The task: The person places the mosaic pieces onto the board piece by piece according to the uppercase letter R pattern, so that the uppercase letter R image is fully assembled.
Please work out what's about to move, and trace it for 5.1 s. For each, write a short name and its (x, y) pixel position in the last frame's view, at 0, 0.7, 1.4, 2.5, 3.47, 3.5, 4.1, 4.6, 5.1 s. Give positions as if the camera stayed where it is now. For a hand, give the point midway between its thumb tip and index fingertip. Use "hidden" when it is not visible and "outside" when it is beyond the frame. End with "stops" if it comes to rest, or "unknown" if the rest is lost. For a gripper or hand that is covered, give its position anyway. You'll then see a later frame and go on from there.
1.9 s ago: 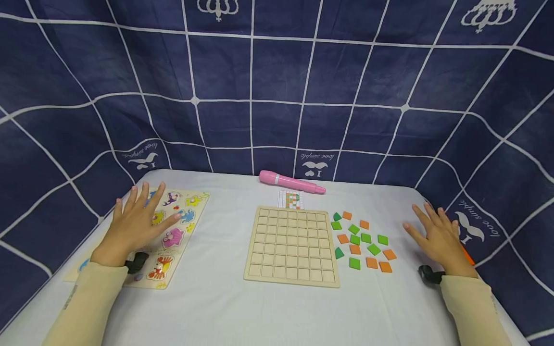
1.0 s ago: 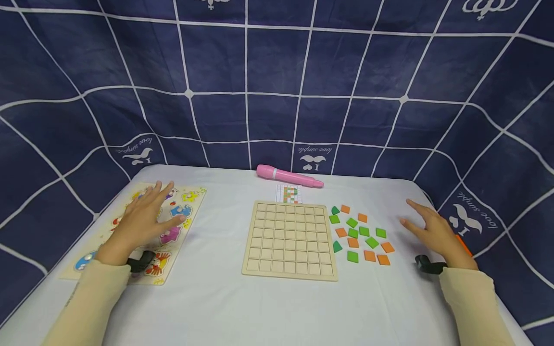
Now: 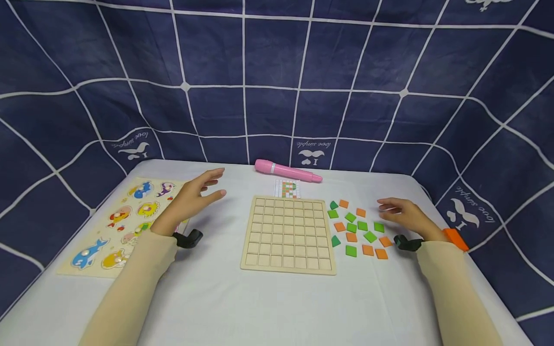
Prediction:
orange square tile: (361, 212) (361, 212) (361, 212) (361, 210) (342, 200) (341, 200) (319, 198) (302, 202) (287, 207)
left hand: (219, 180) (239, 179) (248, 195) (248, 207) stops
right hand: (379, 210) (370, 209) (366, 211) (363, 213) (344, 202) (342, 202) (320, 201) (301, 204) (285, 210)

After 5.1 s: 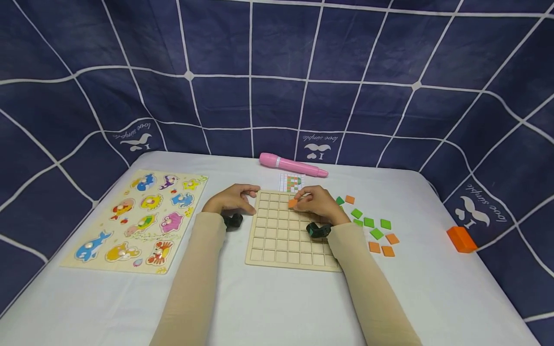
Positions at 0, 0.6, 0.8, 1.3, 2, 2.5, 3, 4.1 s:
right hand: (291, 206) (284, 206) (282, 207) (284, 207) (314, 202) (349, 206) (384, 209) (392, 224)

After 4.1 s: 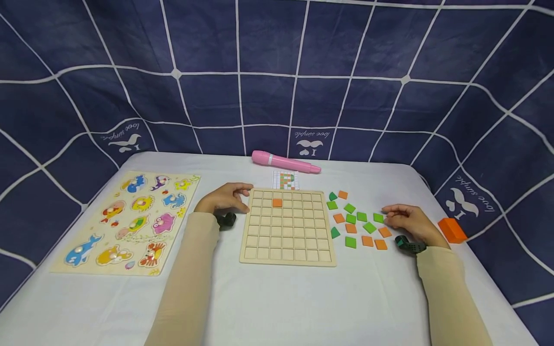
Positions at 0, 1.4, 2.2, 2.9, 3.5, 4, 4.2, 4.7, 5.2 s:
light green square tile: (378, 218) (377, 212) (361, 210) (333, 203) (314, 201) (301, 201) (296, 201) (289, 202) (288, 202)
right hand: (384, 218) (382, 216) (365, 211) (336, 204) (316, 202) (302, 203) (297, 203) (290, 203) (288, 203)

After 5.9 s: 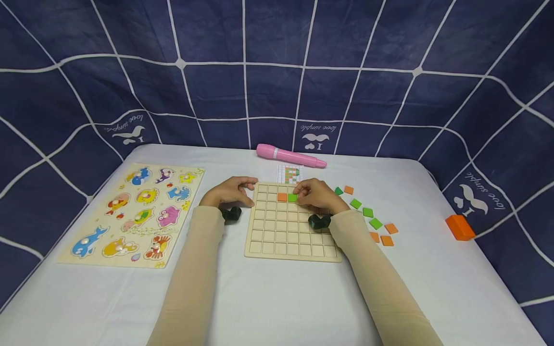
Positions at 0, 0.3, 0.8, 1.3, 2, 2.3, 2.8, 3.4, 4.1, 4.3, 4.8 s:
orange square tile: (390, 228) (390, 228) (390, 228) (390, 228) (390, 228) (390, 228) (390, 228) (392, 228) (392, 227) (391, 223) (380, 216)
right hand: (292, 200) (294, 199) (309, 200) (342, 208) (387, 217) (396, 221) (396, 228) (396, 231) (396, 232) (395, 228) (383, 220)

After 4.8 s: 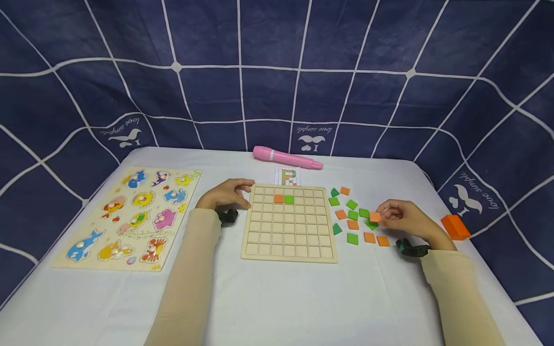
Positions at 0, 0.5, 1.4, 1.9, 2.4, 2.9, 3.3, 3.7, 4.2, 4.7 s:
orange square tile: (375, 216) (348, 205) (318, 198) (310, 197) (304, 197) (301, 197) stops
right hand: (378, 220) (352, 210) (320, 201) (311, 200) (305, 200) (301, 199) (299, 199) (299, 200) (299, 200) (307, 203)

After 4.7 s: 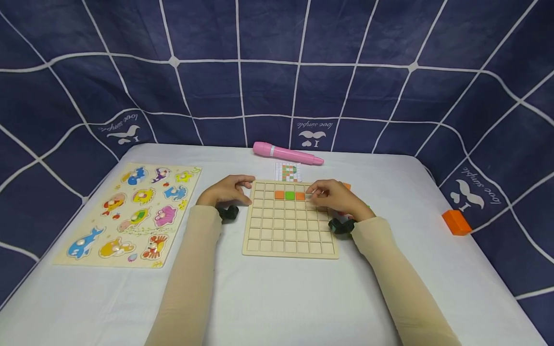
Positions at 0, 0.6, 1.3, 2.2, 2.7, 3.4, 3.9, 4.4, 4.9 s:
dark green cut-corner tile: (337, 225) (337, 225) (337, 225) (337, 225) (338, 225) (341, 220) (344, 211) (346, 213) (335, 205)
right hand: (308, 199) (333, 207) (343, 218) (340, 223) (340, 227) (341, 221) (342, 214) (344, 214) (334, 204)

